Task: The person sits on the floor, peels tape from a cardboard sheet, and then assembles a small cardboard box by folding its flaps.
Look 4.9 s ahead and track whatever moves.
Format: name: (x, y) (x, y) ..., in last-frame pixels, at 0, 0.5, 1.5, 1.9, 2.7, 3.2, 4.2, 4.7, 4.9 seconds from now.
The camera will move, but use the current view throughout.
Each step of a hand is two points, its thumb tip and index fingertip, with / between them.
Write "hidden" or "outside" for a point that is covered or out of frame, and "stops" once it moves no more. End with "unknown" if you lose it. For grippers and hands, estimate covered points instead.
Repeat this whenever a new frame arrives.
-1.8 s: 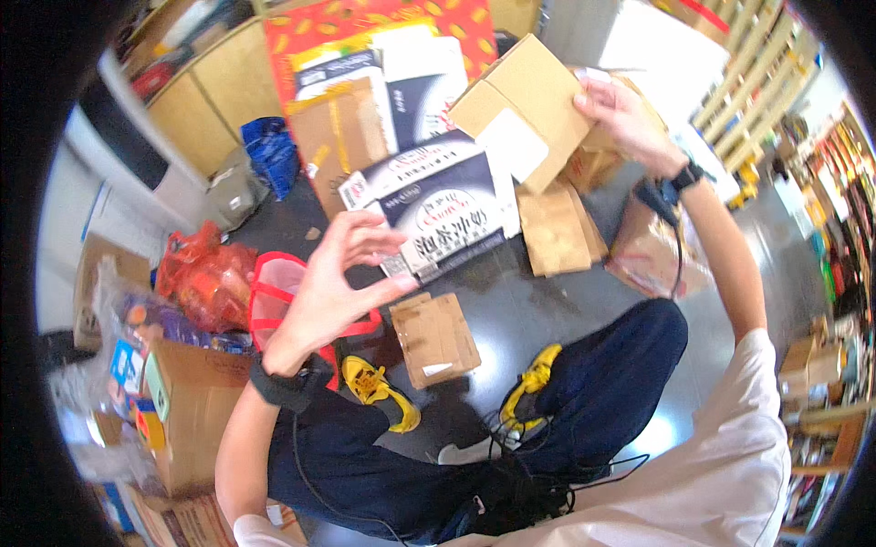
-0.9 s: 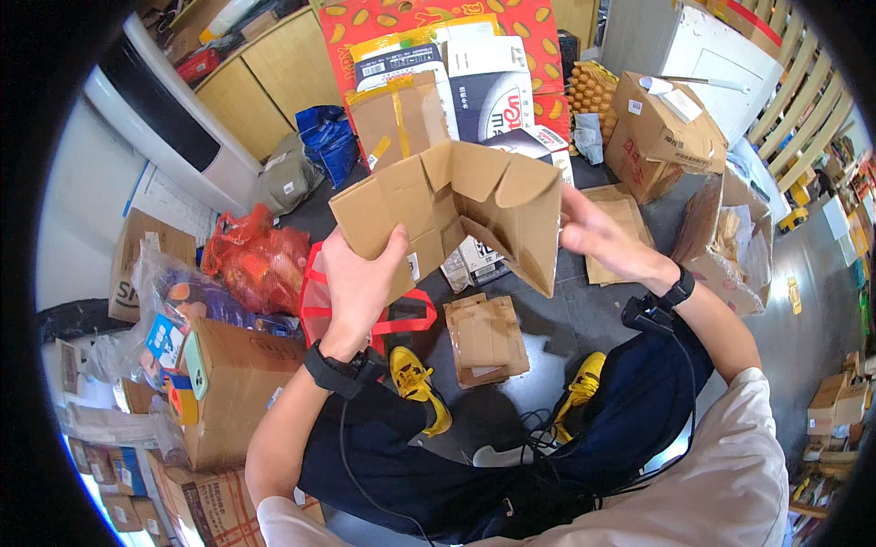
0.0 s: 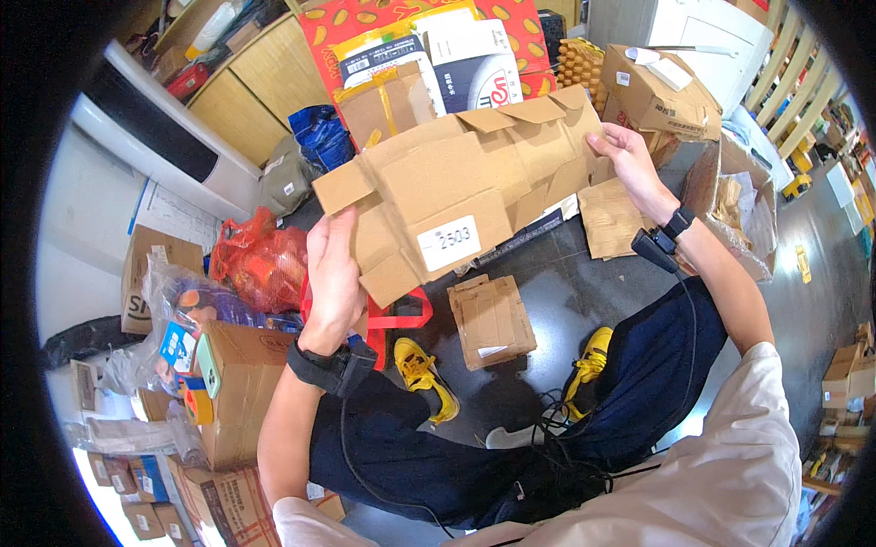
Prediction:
small brown cardboard box with white labels: (458, 189) (465, 196) (467, 200) (462, 201) (459, 200) (472, 273) (500, 251) (490, 220) (497, 231)
left hand: (348, 209)/(367, 195) (372, 199)/(388, 192) (360, 200)/(372, 193) (355, 200)/(368, 196) (351, 205)/(365, 199) (453, 246)/(452, 241) (436, 200)/(440, 202) (505, 264)/(418, 178) (501, 267)/(433, 182)
right hand: (590, 137)/(579, 131) (585, 151)/(591, 132) (579, 167)/(573, 171) (577, 170)/(573, 172) (583, 162)/(578, 146) (510, 235)/(494, 208) (538, 181)/(521, 178) (530, 194)/(521, 194) (541, 179)/(531, 182)

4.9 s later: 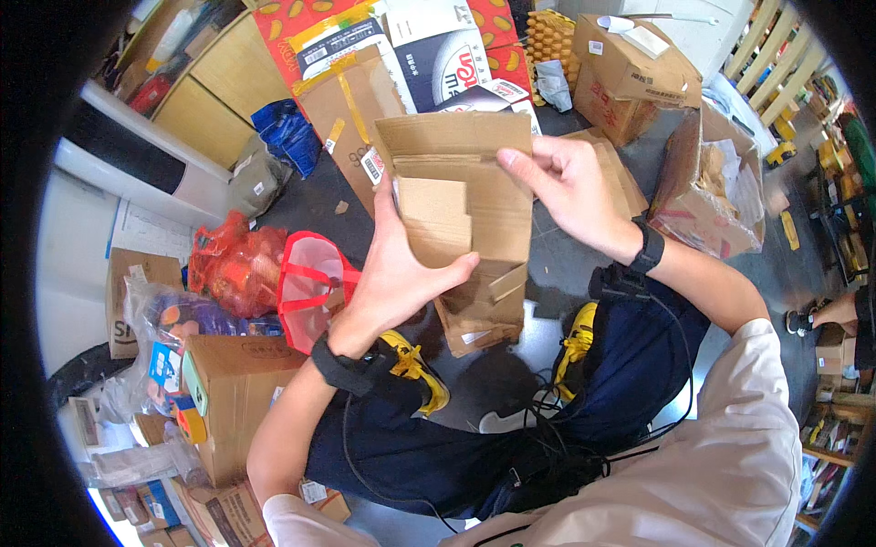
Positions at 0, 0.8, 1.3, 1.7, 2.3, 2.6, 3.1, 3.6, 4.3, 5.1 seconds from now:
small brown cardboard box with white labels: (463, 219) (462, 221) (467, 225) (424, 229) (451, 268) (466, 273) (472, 248) (486, 245) (447, 236) (441, 229)
left hand: (470, 258)/(391, 171) (446, 246)/(416, 193) (439, 231)/(401, 162) (375, 196)/(331, 147) (344, 190)/(313, 153) (353, 199)/(353, 181) (401, 219)/(406, 201) (418, 219)/(427, 202) (352, 187)/(337, 164) (362, 188)/(334, 166)
right hand: (507, 158)/(497, 162) (508, 162)/(495, 168) (515, 150)/(494, 154) (495, 217)/(471, 159) (501, 217)/(477, 170) (505, 211)/(481, 164) (500, 184)/(481, 167) (518, 168)/(490, 157) (501, 201)/(481, 207) (537, 217)/(471, 178)

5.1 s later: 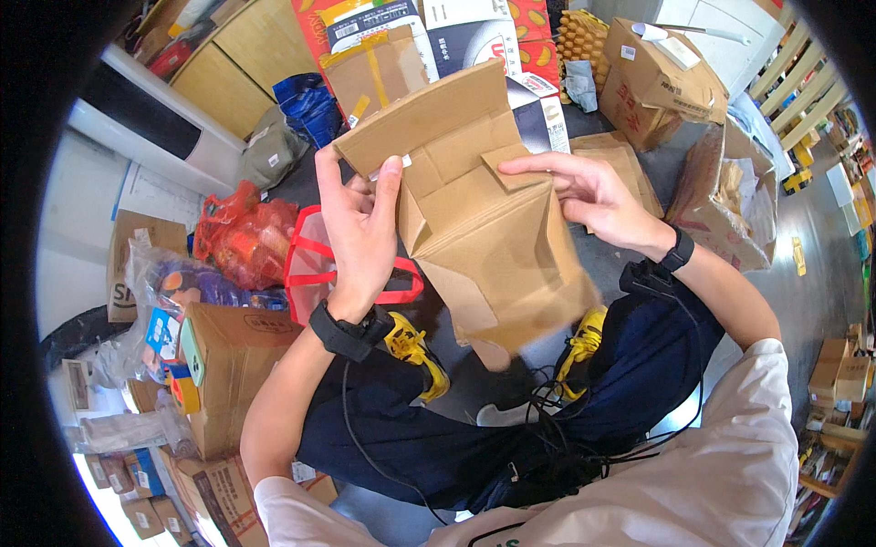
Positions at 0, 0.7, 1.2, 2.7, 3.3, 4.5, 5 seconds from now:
small brown cardboard box with white labels: (472, 212) (462, 122) (508, 155) (523, 101) (500, 95) (517, 103) (506, 133)
left hand: (394, 161)/(367, 137) (414, 197)/(393, 146) (412, 173)/(419, 152) (467, 203)/(464, 186) (454, 187)/(453, 178) (447, 177)/(397, 123) (462, 198)/(455, 169)
right hand: (568, 211)/(507, 164) (560, 174)/(530, 158) (549, 204)/(537, 189) (538, 172)/(531, 129) (535, 179)/(528, 122) (538, 182)/(531, 142) (556, 146)/(539, 124)

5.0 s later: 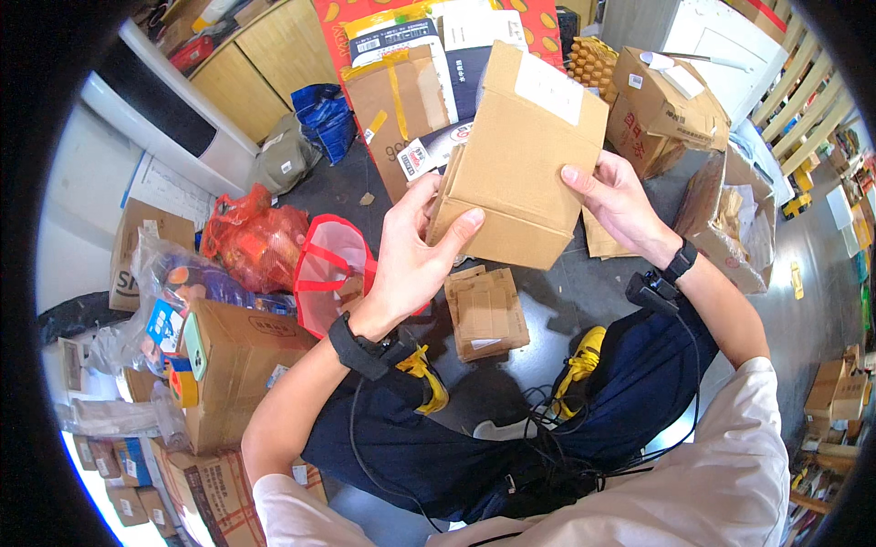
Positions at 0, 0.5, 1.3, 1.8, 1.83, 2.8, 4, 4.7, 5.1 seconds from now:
small brown cardboard box with white labels: (523, 157) (547, 177) (503, 216) (510, 229) (509, 229) (500, 234) (512, 202) hidden hidden
left hand: (481, 215)/(475, 188) (460, 204)/(466, 188) (472, 237)/(484, 239) (514, 284)/(548, 280) (508, 279)/(542, 274) (494, 279)/(513, 274) (493, 200)/(487, 194) (524, 355)/(507, 352) (505, 396)/(490, 392)
right hand: (567, 171)/(552, 150) (586, 185)/(568, 124) (608, 200)/(578, 215) (583, 182)/(540, 184) (581, 183)/(541, 185) (543, 228)/(520, 207) (534, 189)/(534, 186) (549, 171)/(558, 171) (548, 149)/(557, 156)

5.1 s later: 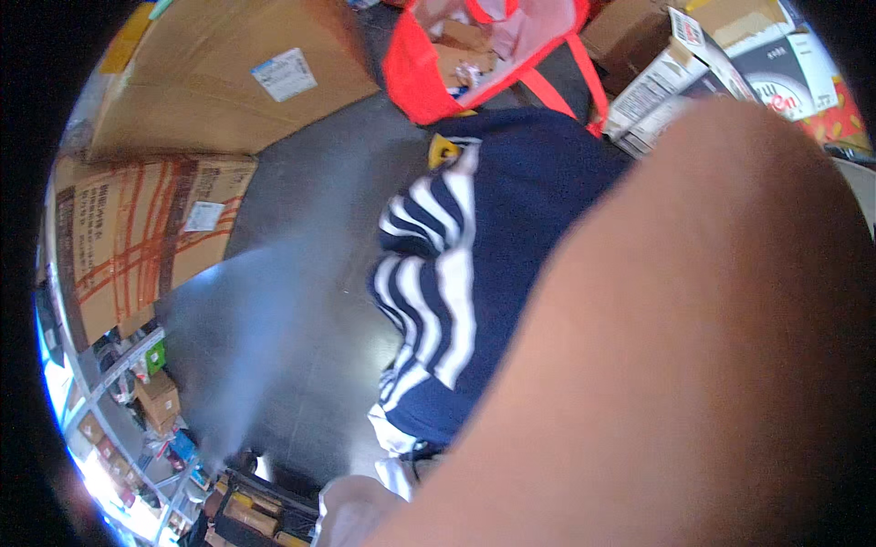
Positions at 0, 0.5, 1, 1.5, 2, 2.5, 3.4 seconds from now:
small brown cardboard box with white labels: hidden (757, 189) (765, 194) (741, 188) (716, 183) (761, 200) (583, 204)
left hand: (550, 333)/(527, 306) (633, 275)/(606, 252) (641, 270)/(622, 258) (520, 352)/(498, 334) (721, 203)/(691, 192) (764, 209)/(747, 193) (567, 210)/(549, 196)
right hand: (774, 205)/(762, 206) (763, 195)/(754, 198) (773, 195)/(763, 195) (769, 194)/(766, 197) (756, 184)/(745, 181) (781, 224)/(767, 203) (599, 214)/(606, 216)

